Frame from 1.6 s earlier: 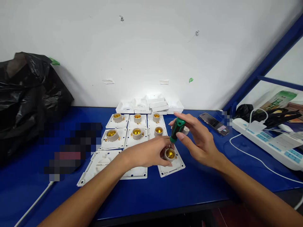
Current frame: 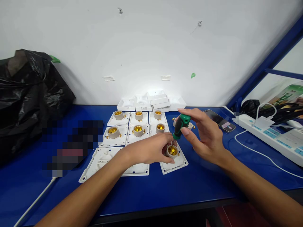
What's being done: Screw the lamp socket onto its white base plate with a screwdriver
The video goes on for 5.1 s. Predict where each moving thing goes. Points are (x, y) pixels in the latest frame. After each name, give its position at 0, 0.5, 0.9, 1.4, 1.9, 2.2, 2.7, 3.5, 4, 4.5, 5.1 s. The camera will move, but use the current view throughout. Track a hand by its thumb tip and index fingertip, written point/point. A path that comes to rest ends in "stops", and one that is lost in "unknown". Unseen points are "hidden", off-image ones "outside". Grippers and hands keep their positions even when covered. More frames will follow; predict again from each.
right hand: (181, 131)/(180, 112) (180, 132)/(178, 110) (178, 137)/(182, 117) (178, 136)/(181, 114) stops

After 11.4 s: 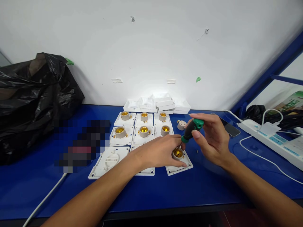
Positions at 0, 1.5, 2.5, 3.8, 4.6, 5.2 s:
green and black screwdriver: (189, 131) (189, 131) (190, 131) (195, 126) (202, 121) (199, 121)
left hand: (189, 167)/(185, 153) (187, 167)/(181, 155) (186, 167)/(181, 154) (186, 166)/(181, 154) (186, 166)/(180, 155) (190, 165)/(178, 155)
right hand: (191, 133)/(193, 116) (190, 134)/(193, 116) (190, 133)/(193, 116) (199, 123)/(200, 110) (205, 114)/(205, 104) (197, 114)/(197, 104)

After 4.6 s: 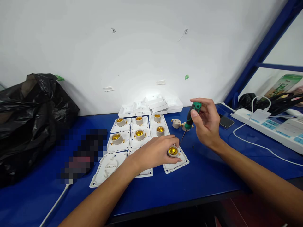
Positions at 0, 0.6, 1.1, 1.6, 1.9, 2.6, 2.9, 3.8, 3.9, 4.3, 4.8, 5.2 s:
green and black screwdriver: (190, 118) (188, 118) (191, 114) (192, 118) (193, 116) (195, 112) (194, 111) (193, 117) (194, 116) (194, 115) (195, 116) (187, 124)
small dark screw: (193, 147) (193, 147) (193, 147) (193, 147) (191, 145) (181, 140) (181, 140) (176, 139) (176, 139) (176, 139) (176, 144) (176, 151)
left hand: (183, 162)/(176, 153) (186, 162)/(174, 154) (182, 160)/(172, 153) (187, 164)/(173, 152) (179, 142)/(176, 148) (184, 145)/(183, 143) (183, 143)/(183, 144) (178, 141)/(178, 142) (179, 141)/(178, 142) (185, 162)/(176, 142) (181, 166)/(168, 154) (183, 166)/(166, 154)
right hand: (191, 111)/(190, 102) (186, 112)/(185, 102) (190, 107)/(189, 99) (187, 112)/(185, 107) (189, 108)/(187, 104) (198, 100)/(197, 97) (199, 100)/(197, 97) (197, 110)/(200, 97) (197, 108)/(200, 97) (198, 107)/(200, 96) (200, 105)/(201, 97) (188, 116)/(189, 107)

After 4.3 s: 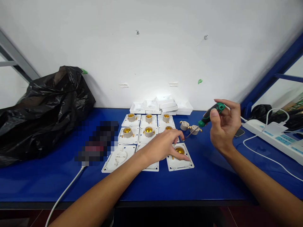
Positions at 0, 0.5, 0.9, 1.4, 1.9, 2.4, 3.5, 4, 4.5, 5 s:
green and black screwdriver: (206, 119) (207, 119) (198, 127) (203, 124) (201, 127) (197, 129) (196, 134) (196, 132) (194, 132) (190, 130)
lamp socket with brass insert: (179, 152) (180, 153) (180, 154) (181, 155) stops
white square base plate: (180, 158) (181, 160) (181, 161) (182, 162) stops
small dark screw: (184, 139) (184, 145) (183, 151) (184, 152) (184, 155) (184, 155) hidden hidden hidden hidden
left hand: (191, 163)/(183, 143) (187, 166)/(175, 153) (188, 167)/(173, 152) (186, 167)/(177, 155) (194, 169)/(175, 155) (190, 165)/(174, 156) stops
right hand: (211, 111)/(214, 101) (213, 110)/(215, 102) (200, 119)/(202, 110) (206, 114)/(207, 107) (203, 117)/(203, 110) (197, 122)/(199, 112) (192, 133)/(197, 118) (192, 131)/(196, 117) (191, 132)/(195, 116) (187, 133)/(188, 113)

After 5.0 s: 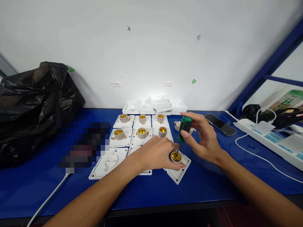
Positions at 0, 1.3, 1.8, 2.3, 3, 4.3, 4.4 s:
green and black screwdriver: (184, 131) (188, 133) (190, 134) (189, 133) (186, 132) (178, 130) (179, 129)
right hand: (181, 134)/(181, 114) (180, 135)/(185, 119) (182, 132)/(189, 119) (182, 132)/(189, 117) (184, 132)/(188, 117) (171, 126)/(177, 116) (175, 125)/(181, 114)

